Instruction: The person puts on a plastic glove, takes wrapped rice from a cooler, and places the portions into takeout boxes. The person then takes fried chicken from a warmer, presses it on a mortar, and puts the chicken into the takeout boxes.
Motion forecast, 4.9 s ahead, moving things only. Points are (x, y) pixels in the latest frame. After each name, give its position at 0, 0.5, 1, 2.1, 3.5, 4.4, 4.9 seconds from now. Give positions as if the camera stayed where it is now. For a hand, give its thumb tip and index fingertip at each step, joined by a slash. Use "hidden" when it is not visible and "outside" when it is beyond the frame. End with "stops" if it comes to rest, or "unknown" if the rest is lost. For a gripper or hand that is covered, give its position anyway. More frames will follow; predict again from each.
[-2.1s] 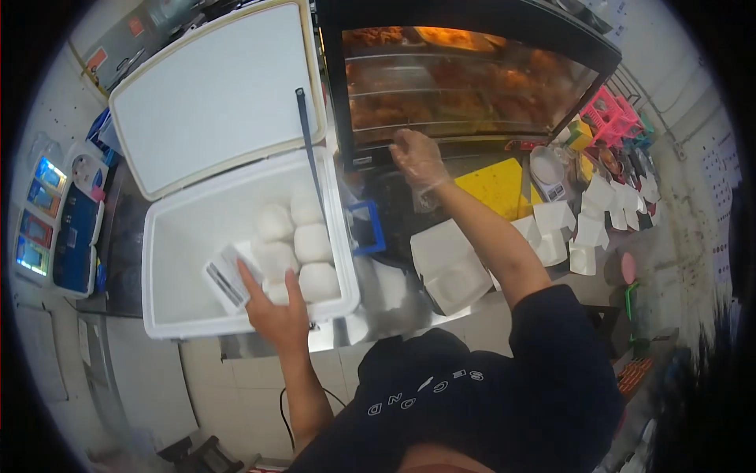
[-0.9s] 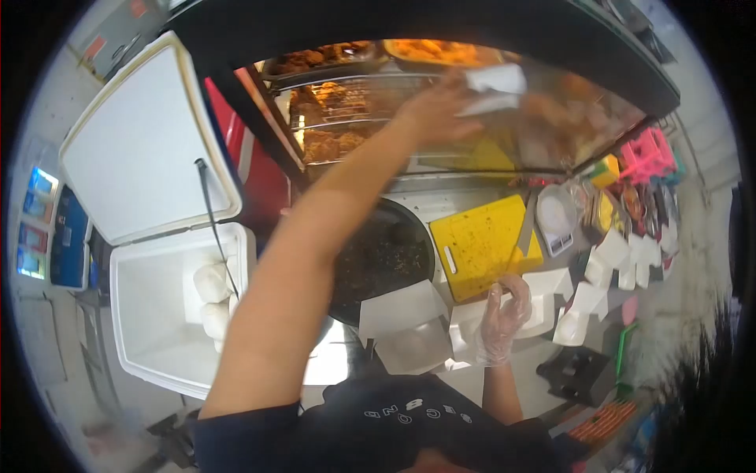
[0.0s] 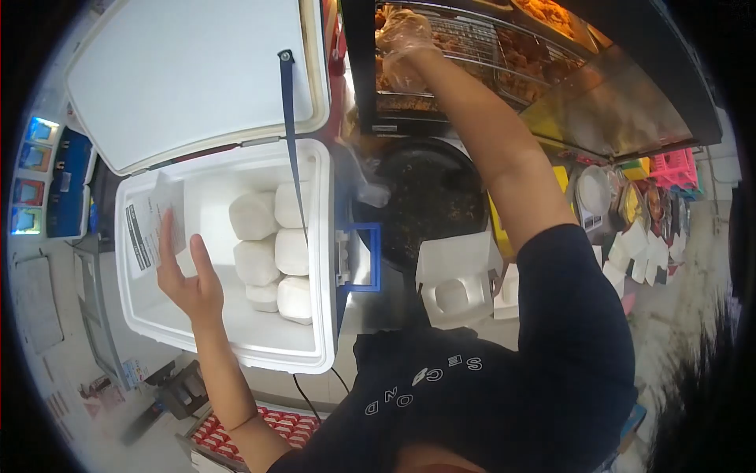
white printed order receipt: (154, 228) (183, 222) hidden (193, 217) hidden (205, 212) (215, 212)
fried chicken piece: (396, 33) (442, 83) (445, 150) (424, 201) (424, 201) (424, 201) (417, 199)
dark stone pestle: hidden hidden hidden (446, 170) (438, 204) (450, 179) (459, 182)
left hand: (200, 237)/(176, 209) (220, 243)/(194, 210) unknown
right hand: (377, 33)/(387, 19) (446, 72)/(448, 65) (458, 126)/(443, 124) (439, 192)/(442, 161) (439, 215)/(440, 186) (447, 199)/(434, 181) (411, 218)/(412, 191)

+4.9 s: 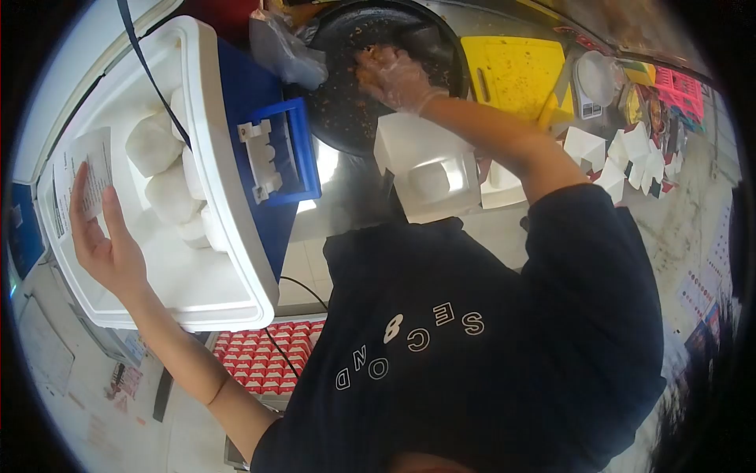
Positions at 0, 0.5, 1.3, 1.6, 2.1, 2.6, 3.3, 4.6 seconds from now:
white printed order receipt: (85, 177) (86, 173) (79, 190) (85, 199) (119, 196) (117, 189) (107, 174) (102, 169)
fried chicken piece: (372, 66) (374, 58) (458, 167) (457, 175) stops
fried chicken piece: hidden hidden hidden hidden hidden (374, 21) (369, 66) (369, 66)
dark stone pestle: (423, 43) (423, 43) (423, 43) (423, 43) (423, 43) (420, 42) (415, 41) (404, 29)
left hand: (105, 188)/(84, 166) (107, 182)/(88, 160) (105, 203)/(82, 178) (122, 217)/(93, 187) (155, 219)/(133, 183) (155, 218)/(132, 174) (146, 199)/(125, 161) (142, 185)/(123, 153)
right hand: (365, 89)/(363, 57) (363, 64)/(367, 52) (446, 172)/(456, 147) (449, 2)/outside unknown

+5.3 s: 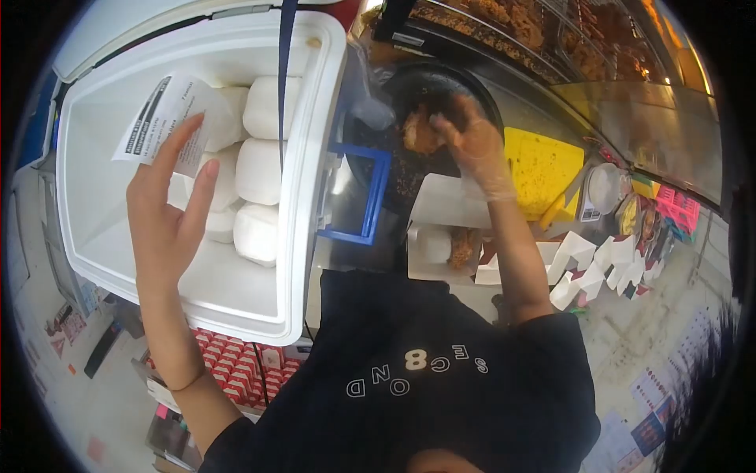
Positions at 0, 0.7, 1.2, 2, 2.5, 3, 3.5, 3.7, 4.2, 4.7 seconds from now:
fried chicken piece: (419, 131) (419, 131) (420, 122) (526, 258) hidden hidden hidden hidden hidden (517, 261)
fried chicken piece: hidden hidden hidden hidden hidden outside outside (490, 77) (431, 136) (431, 136)
dark stone pestle: (450, 121) (479, 126) (491, 143) (491, 143) (491, 143) hidden hidden hidden (471, 131) (466, 118)
left hand: (210, 163)/(200, 118) (208, 166)/(197, 120) (204, 163)/(195, 121) (190, 140)/(184, 108) (205, 158)/(197, 119) (213, 170)/(203, 116) (214, 187)/(205, 128) (211, 179)/(202, 126) (200, 163)/(188, 120) (196, 165)/(191, 123)
right hand: (437, 125)/(452, 100) (472, 149)/(467, 126) (409, 128)/(417, 112) (528, 267)/(523, 259) (539, 250)/(546, 242) outside outside (496, 96)/(508, 54) (466, 147)/(473, 112) (462, 135)/(476, 113)

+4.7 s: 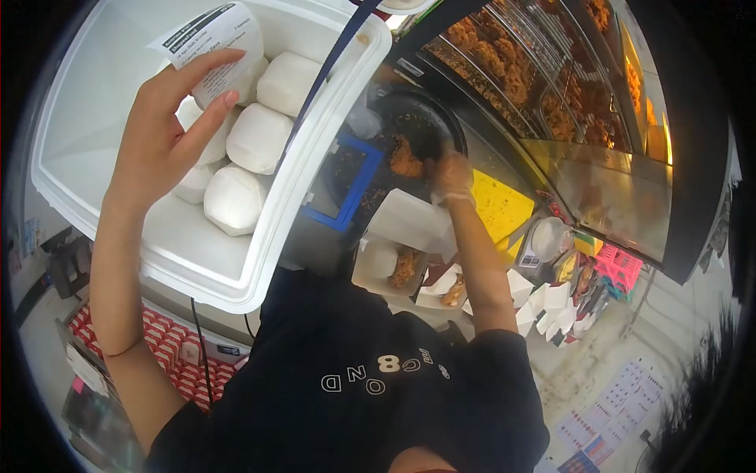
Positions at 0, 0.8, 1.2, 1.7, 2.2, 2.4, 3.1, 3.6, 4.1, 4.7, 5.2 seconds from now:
white printed order receipt: (213, 50) (211, 62) (197, 54) (190, 24) (195, 33) (198, 33) (191, 42) (196, 78) (140, 126) (176, 128) (161, 130)
fried chicken piece: (405, 158) (405, 158) (405, 158) (405, 158) (405, 158) (405, 158) (398, 144) (490, 302) stops
dark stone pestle: (438, 150) (420, 147) (406, 158) (401, 140) (437, 147) (441, 158) stops
left hand: (224, 97)/(237, 57) (221, 97)/(233, 57) (223, 94)/(231, 50) (215, 80)/(221, 35) (217, 78)/(221, 36) (217, 80)/(222, 37) (203, 73)/(209, 35) (202, 106)/(196, 62) (160, 145)/(146, 111) (202, 140)/(179, 102) (191, 142)/(171, 110)
right hand: (431, 163)/(449, 148) (414, 165)/(434, 145) (407, 168)/(428, 148) (400, 154)/(413, 139) (444, 173)/(437, 151) (430, 182)/(427, 152) (395, 158)/(406, 147) (508, 308)/(505, 302) (499, 296)/(507, 288) (496, 309)/(506, 305) (494, 302)/(502, 296)

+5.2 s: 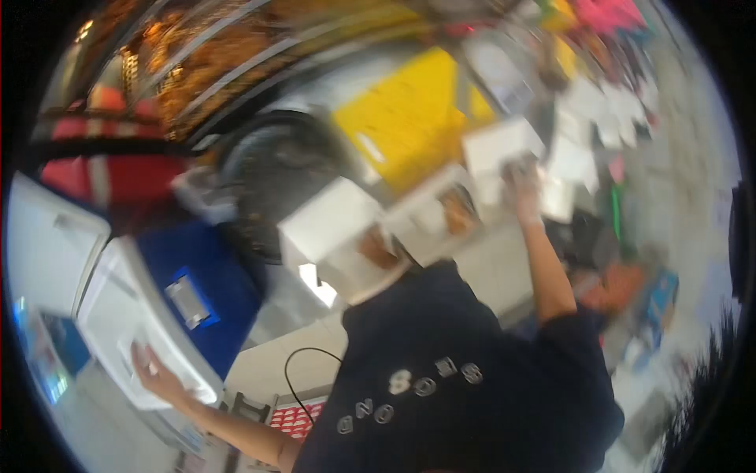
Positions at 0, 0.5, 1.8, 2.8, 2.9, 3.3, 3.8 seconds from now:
fried chicken piece: hidden hidden (144, 90) (255, 168) stops
fried chicken piece: hidden hidden (136, 116) (274, 212) stops
dark stone pestle: (295, 155) (295, 155) (295, 155) (293, 155) (298, 153) (302, 136) (292, 141)
left hand: (146, 348)/(134, 343) (150, 354)/(135, 347) (167, 371)/(152, 361) (146, 359)/(132, 349) stops
right hand: (512, 179)/(514, 164) (221, 104)/(203, 83) (131, 125)/(108, 106) (290, 179)/(271, 162) (296, 172)/(272, 148) (287, 170)/(280, 134) (267, 166)/(271, 133)

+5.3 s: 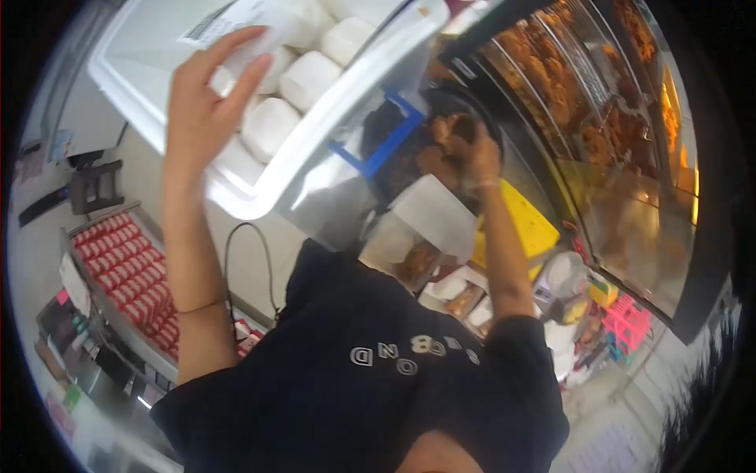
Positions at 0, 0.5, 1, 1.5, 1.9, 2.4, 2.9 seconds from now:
white printed order receipt: (229, 32) (228, 38) (234, 37) (234, 33) (241, 30) (251, 37) (250, 36)
dark stone pestle: (464, 129) (450, 165) (435, 148) (430, 150) (435, 145) (411, 148) hidden
right hand: (463, 135)/(481, 118) (443, 176)/(458, 146) (424, 169)/(443, 135) (427, 162)/(441, 136) (424, 156)/(439, 131) (407, 165)/(412, 132) (427, 180)/(417, 158)

